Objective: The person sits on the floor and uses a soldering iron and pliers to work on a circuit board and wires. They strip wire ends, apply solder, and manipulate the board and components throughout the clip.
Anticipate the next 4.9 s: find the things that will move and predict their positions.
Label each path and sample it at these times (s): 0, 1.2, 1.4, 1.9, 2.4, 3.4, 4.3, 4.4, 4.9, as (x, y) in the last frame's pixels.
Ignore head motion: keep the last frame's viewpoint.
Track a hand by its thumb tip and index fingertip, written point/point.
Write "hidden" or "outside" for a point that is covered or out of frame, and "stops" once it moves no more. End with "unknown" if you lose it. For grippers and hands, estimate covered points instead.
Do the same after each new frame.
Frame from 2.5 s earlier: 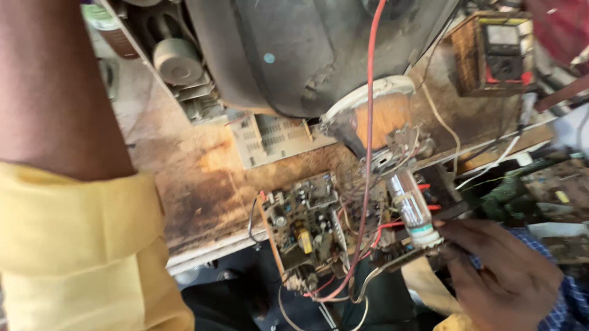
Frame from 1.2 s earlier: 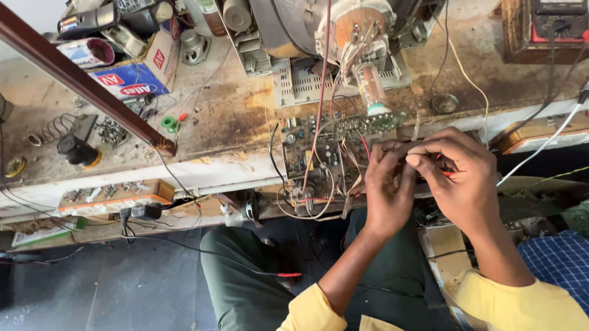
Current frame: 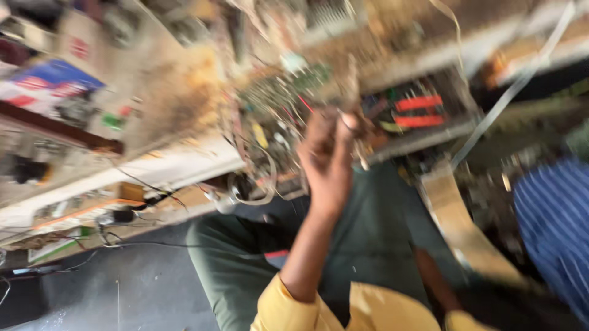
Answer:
soldering iron with black handle: hidden (447, 138) (432, 134) (428, 135) (407, 144) (403, 146) (403, 147) (411, 145) (473, 188)
left hand: (350, 118)/(355, 119) (339, 82)/(348, 72) (337, 82)/(346, 74) (340, 86)/(347, 74) (336, 87)/(345, 75) (337, 85)/(345, 75) (336, 85)/(345, 75) stops
right hand: (401, 258)/(402, 254) (465, 167)/(487, 141) (444, 158)/(458, 143) (439, 160)/(453, 141) (421, 179)/(420, 165) (412, 179)/(406, 168) (410, 172)/(407, 170) (417, 172)/(419, 169) (474, 215)/(483, 204)

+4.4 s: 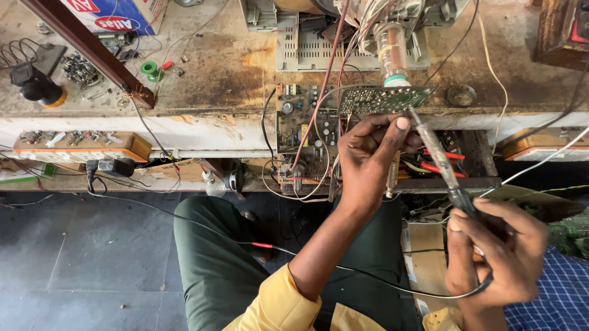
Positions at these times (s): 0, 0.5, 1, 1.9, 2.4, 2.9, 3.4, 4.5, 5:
soldering iron with black handle: (457, 193) (478, 245) hidden hidden hidden hidden hidden hidden hidden
thin beige two-strand wire: hidden hidden hidden (303, 197) (301, 199) (331, 227) (350, 228) (363, 224) (341, 230)
left hand: (400, 125)/(407, 119) (401, 127)/(407, 121) (398, 206)/(399, 201) (326, 211)/(322, 198) (314, 208)/(316, 198) (327, 234)/(327, 223) (345, 246)/(341, 238) (355, 229)/(355, 213) (339, 263)/(346, 247)
right hand: (457, 219)/(463, 216) (475, 270)/(486, 261) (396, 313)/(396, 300) (401, 315)/(399, 304) (374, 225)/(377, 213) (351, 219)/(357, 214) (362, 222)/(363, 212) (384, 240)/(379, 234) (378, 281)/(383, 268)

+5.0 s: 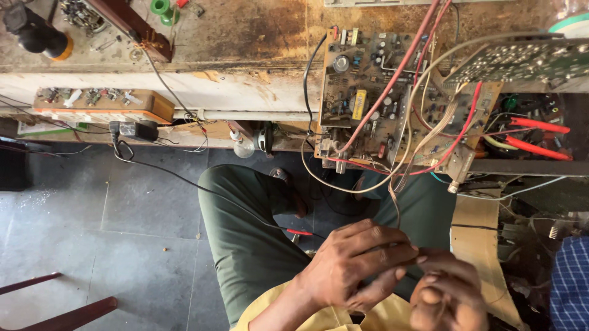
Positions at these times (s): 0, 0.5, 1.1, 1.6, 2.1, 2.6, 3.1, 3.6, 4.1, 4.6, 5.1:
red-handled cutting pliers: (526, 134) (526, 134) (526, 134) (526, 134) (526, 134) (526, 134) (526, 134) (523, 135) outside (455, 274) (442, 280)
thin beige two-strand wire: (399, 222) (391, 225) (434, 224) (423, 222) (405, 208) (401, 217) (406, 212) (403, 209) (400, 212) (391, 202) (387, 203)
left hand: (399, 270)/(411, 254) (405, 276)/(412, 259) (444, 292)/(456, 259) (424, 264)/(428, 251) (418, 232)/(421, 235) (446, 266)/(446, 251) (437, 245)/(441, 241) (430, 242)/(433, 237) (423, 235)/(428, 234) (424, 225)/(426, 226) (420, 226)/(419, 232)
right hand: (441, 287)/(450, 272) (408, 300)/(416, 289) (479, 280)/(492, 268) (478, 268)/(484, 263) (409, 278)/(414, 257) (455, 245)/(451, 243) (542, 165)/(563, 146) (515, 154)/(522, 132) (574, 191)/(586, 180) (458, 298)/(432, 282) (433, 290)/(428, 270)

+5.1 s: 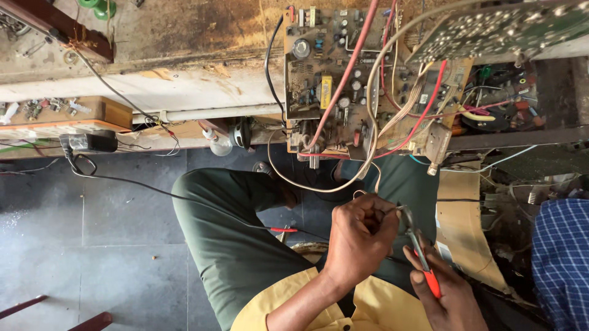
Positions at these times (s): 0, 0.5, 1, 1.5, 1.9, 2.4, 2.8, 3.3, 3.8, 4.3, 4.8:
red-handled cutting pliers: (423, 262) (416, 259) (420, 268) (527, 166) (513, 116) stops
thin beige two-strand wire: (359, 192) (352, 192) (361, 195) (372, 192) (370, 193) (364, 196) (365, 193) (369, 194) (361, 193) (357, 195) (363, 195)
left hand: (394, 214)/(393, 219) (391, 217)/(388, 222) (401, 228)/(396, 234) (406, 222)/(411, 221) (401, 217)/(409, 212) (398, 220)/(411, 201) (401, 225)/(405, 209) (402, 224)/(402, 224) (400, 223)/(400, 216) (400, 227)/(402, 218) (403, 230)/(407, 221)
right hand: (416, 273)/(410, 252) (405, 270)/(400, 255) (410, 282)/(409, 286) (510, 188)/(537, 177) (478, 167)/(489, 152) (427, 224)/(417, 213) (420, 227)/(417, 212) (418, 223)/(417, 213) (419, 225)/(423, 212) (416, 227)/(420, 213) (421, 224)/(423, 210)

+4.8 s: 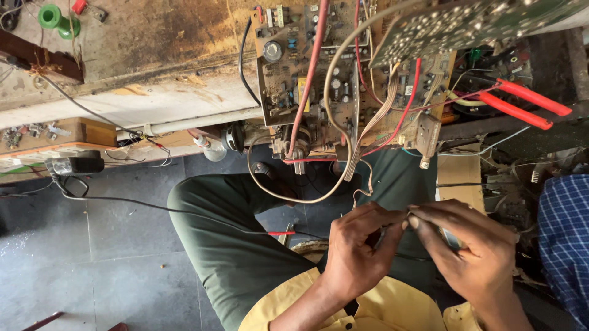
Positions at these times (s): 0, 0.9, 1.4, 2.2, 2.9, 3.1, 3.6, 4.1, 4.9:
thin beige two-strand wire: (357, 192) (353, 192) (362, 191) (354, 186) (359, 187) (360, 188) (357, 183) (364, 172) (358, 185)
left hand: (400, 226)/(404, 217) (397, 234)/(409, 220) (402, 224)/(407, 216) (393, 231)/(393, 222) (394, 230)/(387, 230) (394, 232)/(384, 237) (383, 214)/(383, 215) (397, 207)/(398, 201) (386, 206)/(383, 206)
right hand: (419, 218)/(420, 204) (427, 223)/(423, 215) (418, 219)/(421, 212) (407, 236)/(411, 219) (410, 242)/(408, 216) (411, 252)/(406, 220) (432, 207)/(438, 197) (412, 248)/(405, 228) (462, 238)/(473, 227)

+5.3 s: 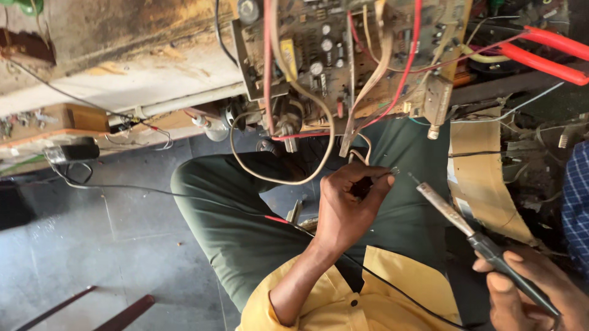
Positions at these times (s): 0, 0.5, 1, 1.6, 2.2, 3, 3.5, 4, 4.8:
soldering iron with black handle: (480, 243) (476, 233) (466, 231) (464, 228) (496, 235) (492, 201) (516, 207) outside (499, 180)
thin beige two-strand wire: (354, 154) (347, 153) (343, 155) (345, 154) (357, 157) (372, 182) (378, 187) (374, 171) (371, 168)
left hand: (389, 178)/(387, 172) (387, 176)/(384, 171) (383, 178)/(380, 173) (382, 178)/(382, 172) (386, 182)/(389, 177) (439, 244)/(454, 225) (452, 254)/(468, 233) (417, 195)/(414, 195) (412, 191)/(409, 198)
right hand: (494, 274)/(503, 242) (491, 261)/(498, 246) (480, 259)/(482, 247) (476, 258)/(478, 243) (513, 269)/(523, 251) (468, 230)/(476, 226) (468, 243)/(489, 229) (518, 231)/(541, 216) (466, 216)/(484, 197)

